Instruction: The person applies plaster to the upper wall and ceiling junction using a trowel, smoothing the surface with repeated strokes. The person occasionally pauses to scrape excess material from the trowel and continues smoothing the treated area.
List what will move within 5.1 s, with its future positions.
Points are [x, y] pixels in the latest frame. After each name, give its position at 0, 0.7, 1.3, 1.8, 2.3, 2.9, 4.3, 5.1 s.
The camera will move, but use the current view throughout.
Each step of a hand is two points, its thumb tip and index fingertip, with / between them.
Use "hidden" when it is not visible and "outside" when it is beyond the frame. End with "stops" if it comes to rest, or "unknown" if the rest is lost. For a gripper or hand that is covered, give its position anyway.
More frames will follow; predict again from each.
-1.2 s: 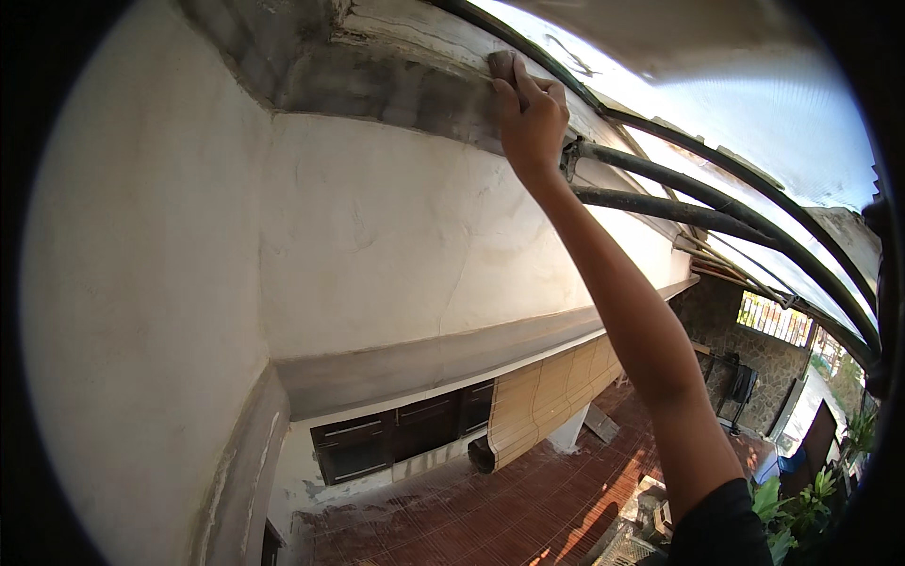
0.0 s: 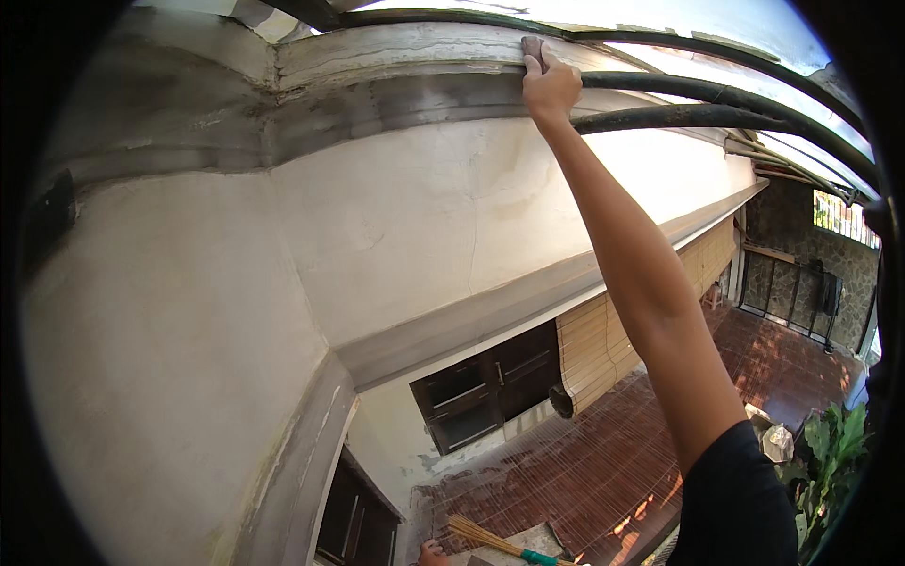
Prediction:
small brown-grey sanding pad: [532, 50] [493, 80] [521, 61] [479, 95] [455, 83] [480, 123] hidden [452, 159]
right hand: [506, 50]/[516, 34] [496, 94]/[504, 68] [521, 72]/[531, 52] [499, 100]/[499, 73] [463, 110]/[458, 79] [476, 138]/[477, 111] unknown

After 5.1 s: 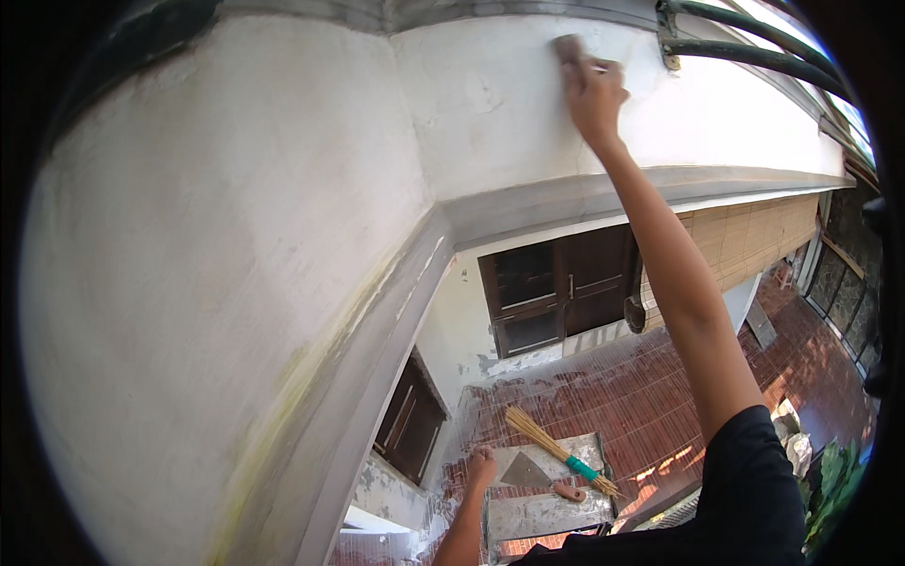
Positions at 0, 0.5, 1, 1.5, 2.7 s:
small brown-grey sanding pad: [567, 50] [525, 46] [510, 55] [633, 41] [457, 90]
right hand: [549, 75]/[544, 48] [511, 68]/[498, 43] [544, 64]/[537, 44] [597, 47]/[593, 26] [489, 95]/[464, 75]

